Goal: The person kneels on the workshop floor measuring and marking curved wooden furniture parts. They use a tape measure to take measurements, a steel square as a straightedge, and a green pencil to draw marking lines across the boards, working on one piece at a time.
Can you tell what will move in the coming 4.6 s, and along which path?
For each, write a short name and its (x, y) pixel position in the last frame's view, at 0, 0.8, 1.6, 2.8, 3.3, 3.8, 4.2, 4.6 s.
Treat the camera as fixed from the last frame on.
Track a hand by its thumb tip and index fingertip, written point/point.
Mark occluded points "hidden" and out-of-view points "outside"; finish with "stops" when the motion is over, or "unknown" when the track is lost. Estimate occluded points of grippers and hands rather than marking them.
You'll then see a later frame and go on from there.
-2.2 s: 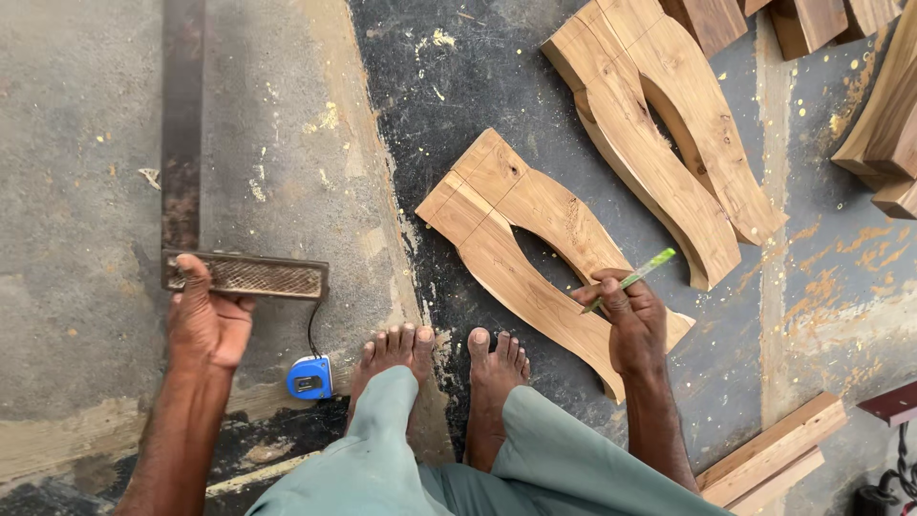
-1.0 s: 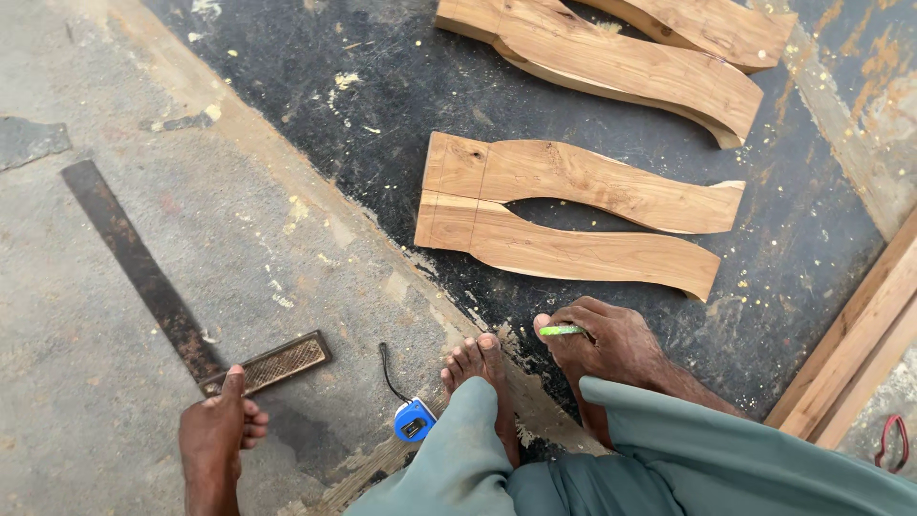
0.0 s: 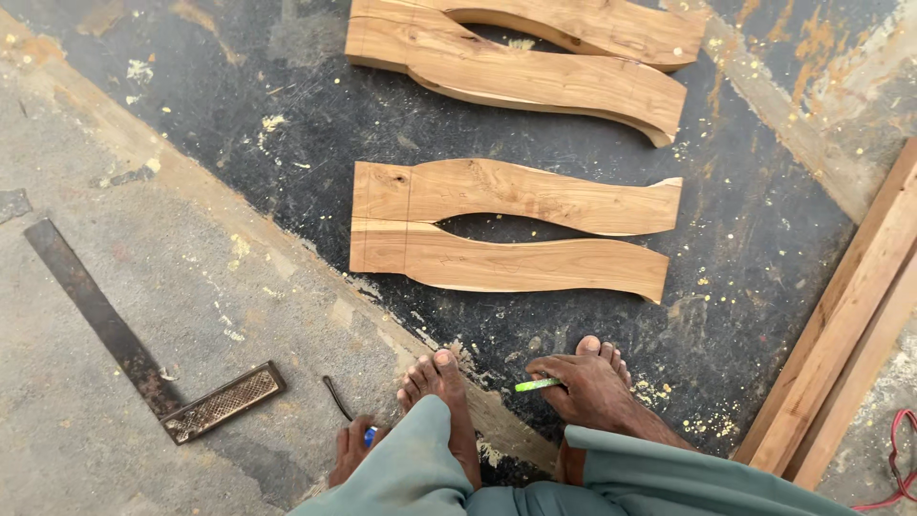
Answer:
blue tape measure: (370, 436) (518, 107) (521, 38) (521, 265) (523, 267) (526, 265) (528, 264) (531, 259)
green pencil: (539, 384) (766, 134) (721, 66) (705, 259) (751, 284) (700, 311) (691, 302) (686, 297)
left hand: (387, 450)/(392, 418) (526, 128)/(495, 125) (542, 38)/(534, 32) (534, 269)/(521, 261) (533, 269)/(520, 261) (536, 267)/(524, 259) stops
right hand: (545, 391)/(530, 368) (723, 154)/(717, 152) (693, 80)/(692, 79) (679, 270)/(678, 265) (732, 269)/(711, 287) (661, 289)/(658, 278) (653, 284)/(652, 275) (652, 279)/(651, 271)

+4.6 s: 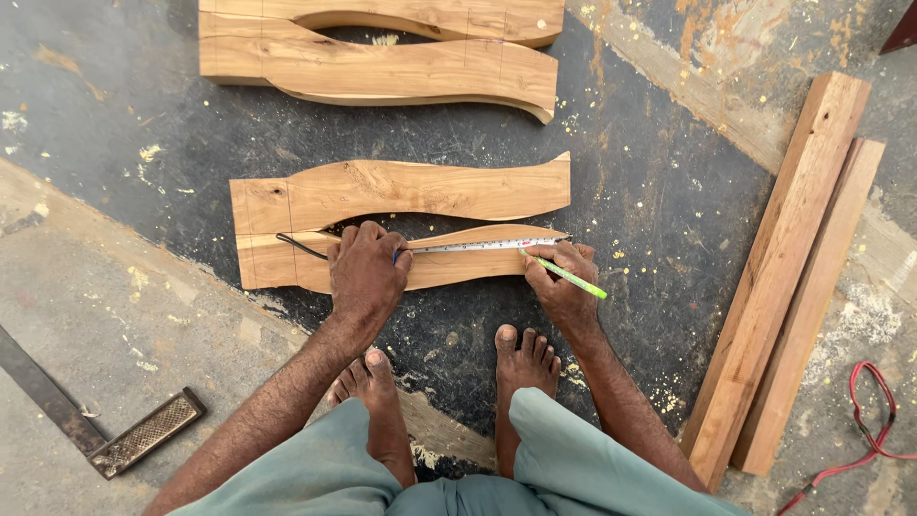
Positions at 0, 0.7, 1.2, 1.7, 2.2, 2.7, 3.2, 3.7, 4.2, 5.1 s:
blue tape measure: (397, 254) (397, 256) (398, 256) (398, 254) (399, 251) (399, 251) (399, 250) (397, 225) (387, 187) (388, 192)
green pencil: (563, 274) (567, 275) (567, 275) (579, 278) (533, 274) (531, 272) (532, 271) (621, 246) (590, 209) (565, 206)
left hand: (410, 256)/(401, 251) (410, 257)/(401, 250) (412, 257)/(403, 250) (412, 255)/(401, 251) (410, 254)/(400, 249) (409, 252)/(400, 250) (409, 253)/(400, 250) (413, 230)/(403, 230) (402, 191)/(392, 189) (401, 194)/(392, 193)
right hand: (527, 260)/(528, 252) (529, 261)/(529, 254) (528, 261)/(529, 253) (539, 261)/(538, 252) (503, 263)/(500, 251) (499, 261)/(499, 251) (500, 263)/(498, 252) (589, 224)/(597, 209) (565, 186)/(569, 171) (529, 197)/(528, 189)

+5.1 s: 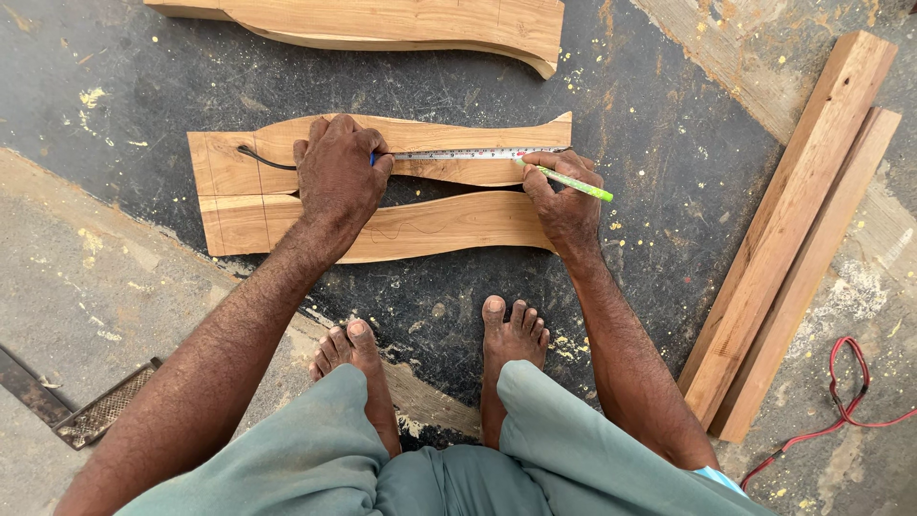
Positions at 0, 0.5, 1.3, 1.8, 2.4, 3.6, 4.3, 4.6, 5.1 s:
blue tape measure: (375, 158) (375, 156) (379, 153) (379, 154) (379, 152) (378, 152) (378, 153) (352, 167) (280, 390)
green pencil: (566, 181) (566, 180) (526, 183) (526, 181) (526, 180) (526, 178) (527, 180) (683, 212) (521, 294)
left hand: (390, 161)/(380, 158) (390, 161)/(380, 158) (392, 159)/(381, 158) (392, 159)/(381, 158) (393, 159)/(380, 156) (392, 156)/(380, 155) (390, 160)/(378, 159) (385, 175)/(372, 169) (306, 370)/(280, 357)
right hand: (528, 169)/(527, 160) (529, 170)/(528, 162) (493, 172)/(493, 161) (493, 171)/(493, 160) (494, 171)/(492, 160) (494, 170)/(493, 158) (495, 171)/(493, 162) (673, 177)/(669, 158) (492, 279)/(488, 253)

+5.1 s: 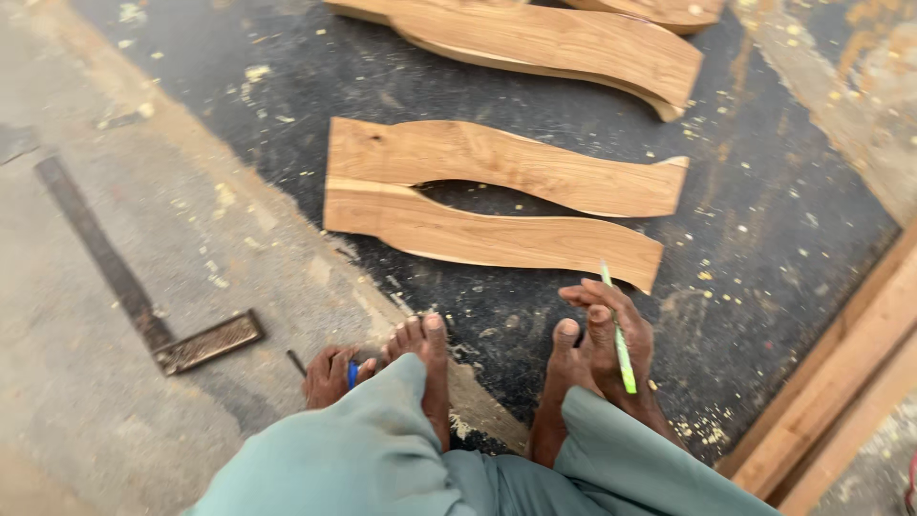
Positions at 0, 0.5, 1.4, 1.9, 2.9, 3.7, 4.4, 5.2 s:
steel try square: (117, 275) (125, 281) (553, 224) (585, 224) (582, 217) (588, 217) (583, 212) (584, 210)
green pencil: (619, 333) (597, 321) (570, 363) (572, 352) (579, 342) (580, 340) (617, 302) (586, 320)
left hand: (379, 361)/(358, 343) (176, 297)/(129, 314) (555, 273)/(517, 238) (579, 275)/(593, 169) (567, 265)/(581, 173) (576, 266)/(592, 172) (578, 262)/(590, 170) (576, 257)/(587, 168)
right hand: (595, 312)/(587, 286) (557, 288)/(563, 260) (539, 351)/(523, 323) (553, 334)/(564, 315) (556, 320)/(568, 284) (559, 320)/(571, 287) (597, 283)/(604, 268) (560, 314)/(571, 294)

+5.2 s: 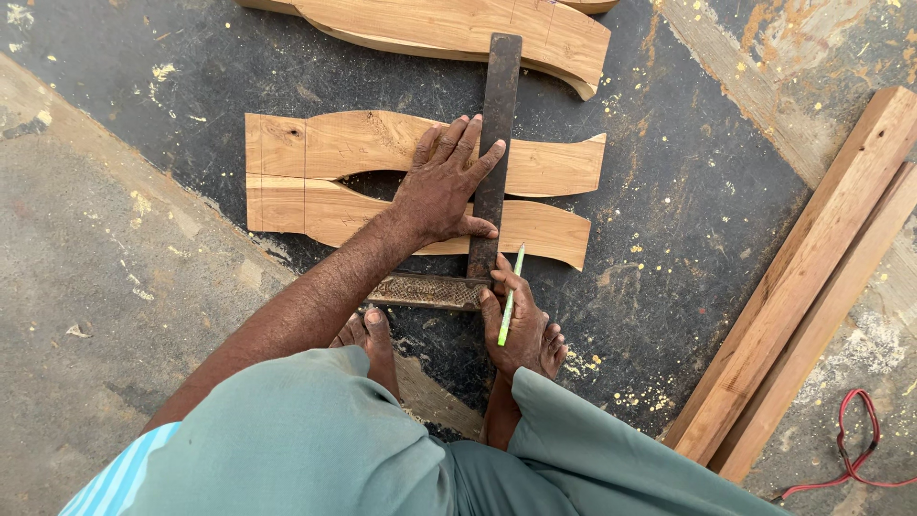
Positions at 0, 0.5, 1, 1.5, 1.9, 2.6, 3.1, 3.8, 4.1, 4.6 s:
steel try square: (490, 186) (491, 186) (491, 185) (491, 185) (491, 186) (490, 182) (489, 185) (489, 185) (491, 188) (524, 194)
green pencil: (510, 297) (509, 296) (511, 295) (511, 295) (545, 294) (548, 213) (528, 250) (531, 255) (507, 278) (540, 282)
left hand: (496, 236)/(498, 145) (495, 238)/(499, 146) (495, 239)/(499, 145) (496, 237)/(499, 145) (497, 236)/(499, 143) (495, 233)/(499, 142) (496, 232)/(497, 143) (496, 236)/(497, 143) (497, 238)/(500, 148) (527, 247)/(537, 153)
right hand: (484, 293)/(494, 273) (482, 295)/(493, 276) (484, 294)/(493, 274) (485, 292)/(495, 271) (531, 274)/(533, 246) (528, 206)/(529, 189) (514, 247)/(518, 228) (516, 267)/(506, 274) (483, 289)/(481, 285) (517, 294)/(518, 285)

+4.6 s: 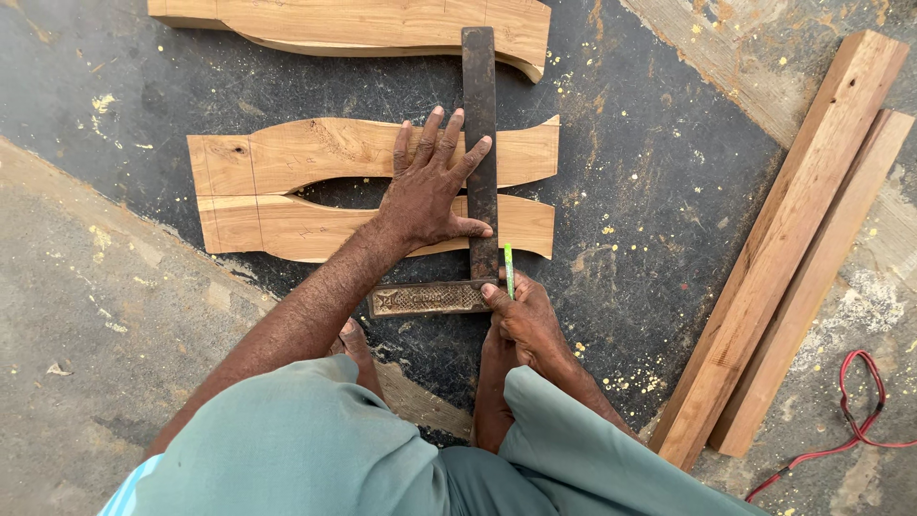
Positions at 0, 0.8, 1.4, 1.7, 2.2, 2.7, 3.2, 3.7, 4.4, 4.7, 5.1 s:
green pencil: (509, 272) (509, 273) (507, 271) (508, 271) (507, 270) (508, 271) (516, 266) (544, 195) (544, 218) (523, 246) (536, 185)
right hand: (486, 287)/(487, 278) (487, 286)/(490, 276) (485, 284)/(487, 274) (487, 283)/(490, 271) (486, 283)/(489, 275) (488, 284)/(491, 274) (506, 278)/(504, 277) (529, 193)/(535, 176) (526, 217)/(526, 202) (512, 246)/(513, 229) (528, 193)/(523, 194)

